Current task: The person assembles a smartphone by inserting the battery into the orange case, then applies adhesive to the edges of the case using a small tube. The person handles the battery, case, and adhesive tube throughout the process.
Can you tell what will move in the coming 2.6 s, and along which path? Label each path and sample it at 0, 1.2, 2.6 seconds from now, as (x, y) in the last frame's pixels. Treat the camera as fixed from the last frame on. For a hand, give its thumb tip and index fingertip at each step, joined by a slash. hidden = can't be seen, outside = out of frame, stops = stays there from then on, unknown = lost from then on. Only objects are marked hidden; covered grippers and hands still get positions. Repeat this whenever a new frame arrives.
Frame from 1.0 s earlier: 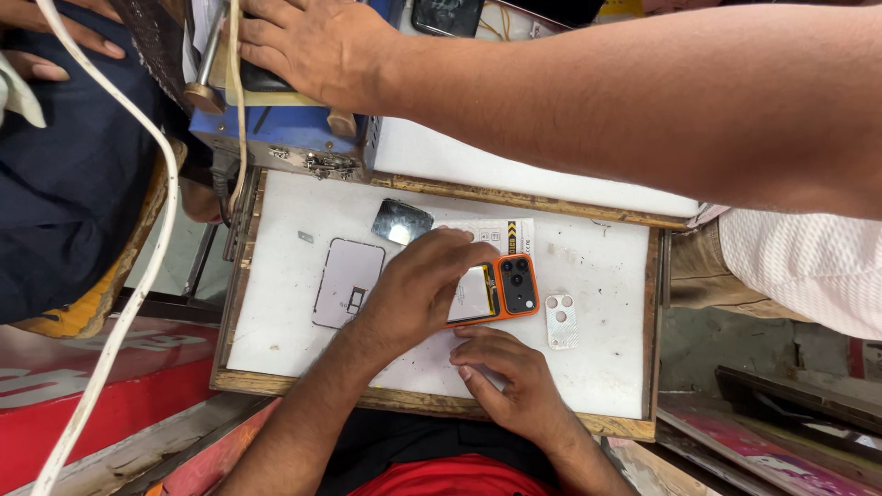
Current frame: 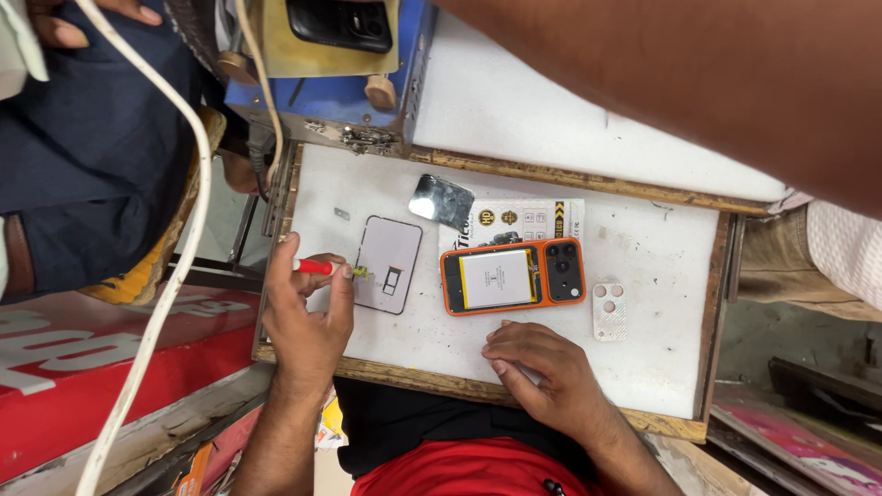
small red tool with yellow-green tip: (325, 267) (472, 325) (484, 340)
left hand: (342, 271)/(291, 237) (490, 332)/(458, 285) (505, 348)/(475, 312)
right hand: (495, 364)/(488, 351) (511, 345)/(512, 332) (513, 349)/(520, 340)

